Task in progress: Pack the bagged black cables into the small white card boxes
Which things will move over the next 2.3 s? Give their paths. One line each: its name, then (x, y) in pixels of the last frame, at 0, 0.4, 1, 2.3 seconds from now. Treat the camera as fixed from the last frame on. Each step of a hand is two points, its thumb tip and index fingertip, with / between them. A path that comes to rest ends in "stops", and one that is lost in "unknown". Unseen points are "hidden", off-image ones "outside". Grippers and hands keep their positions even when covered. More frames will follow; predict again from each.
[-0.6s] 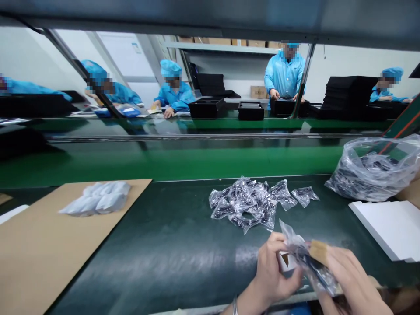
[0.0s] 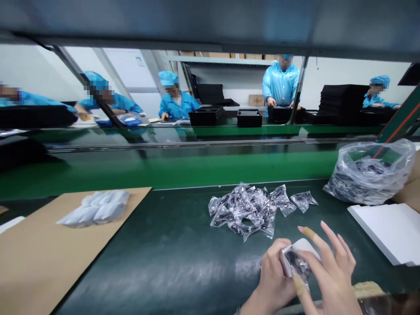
small white card box: (297, 259) (293, 257) (293, 267) (318, 256)
left hand: (299, 264)/(285, 245) (301, 264)/(284, 245) (305, 274)/(291, 258) (281, 269)/(283, 251)
right hand: (302, 272)/(294, 253) (301, 269)/(293, 257) (299, 277)/(288, 257) (349, 287)/(343, 274)

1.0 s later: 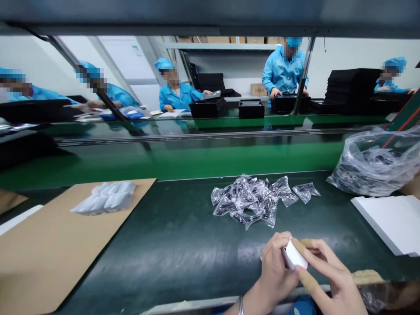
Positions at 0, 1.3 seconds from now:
small white card box: (293, 255) (318, 245)
left hand: (305, 261)/(291, 246) (282, 256)/(284, 239)
right hand: (298, 264)/(288, 246) (348, 274)/(343, 262)

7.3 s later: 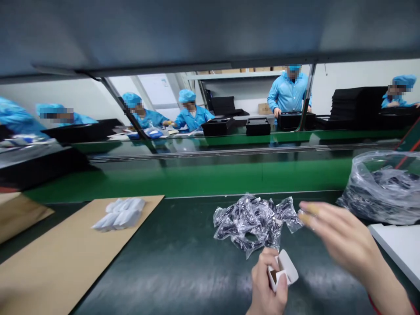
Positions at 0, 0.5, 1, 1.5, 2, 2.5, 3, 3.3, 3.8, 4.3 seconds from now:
small white card box: (280, 271) (295, 281) (288, 282) (279, 287) (281, 297) (282, 309) (289, 286) (288, 295) (288, 302) (296, 310)
bagged black cable: (317, 217) (321, 218) (288, 305) (284, 300) (287, 292) (295, 302) (294, 304) (287, 310) (282, 312) outside
left hand: (279, 273)/(276, 274) (302, 294)/(290, 279) (294, 288)/(280, 272) (288, 297)/(279, 287) (291, 302)/(281, 281) outside/(272, 299) (300, 303)/(278, 275) (299, 310)/(274, 286) outside/(278, 289) outside/(280, 290)
right hand: (321, 218)/(307, 207) (325, 219)/(327, 207) outside/(296, 302) outside/(301, 292) (291, 290)/(295, 283) (303, 311)/(312, 294) outside outside/(291, 299) outside/(285, 302) outside

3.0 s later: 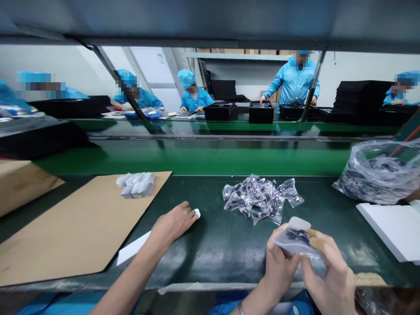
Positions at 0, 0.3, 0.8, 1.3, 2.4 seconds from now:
small white card box: (293, 236) (293, 240) (293, 246) (298, 252) (301, 247)
bagged black cable: (300, 242) (296, 243) (292, 246) (300, 252) hidden
left hand: (301, 248)/(285, 228) (300, 251)/(284, 232) (301, 255)/(285, 237) (305, 261)/(286, 240) (304, 255)/(302, 251)
right hand: (308, 252)/(309, 247) (306, 252)/(299, 237) (301, 252)/(292, 242) (311, 253)/(310, 251) (323, 246)/(307, 228)

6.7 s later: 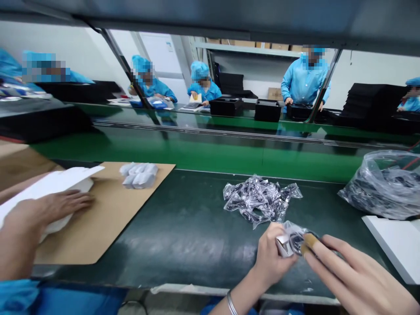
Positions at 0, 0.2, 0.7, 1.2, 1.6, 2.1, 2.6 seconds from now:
small white card box: (284, 244) (284, 242) (290, 237) (296, 243) (293, 250) (292, 246) (290, 244)
left hand: (298, 254)/(286, 238) (292, 245)/(285, 229) (294, 245)/(285, 227) (307, 251)/(291, 234) (306, 255)/(291, 237) (297, 247)/(290, 234) (298, 246)/(292, 230)
right hand: (335, 283)/(303, 262) (313, 263)/(292, 256) (307, 243)/(299, 236) (314, 240)/(304, 232) (308, 256)/(295, 245) (297, 251)/(289, 241) (297, 256)/(290, 242)

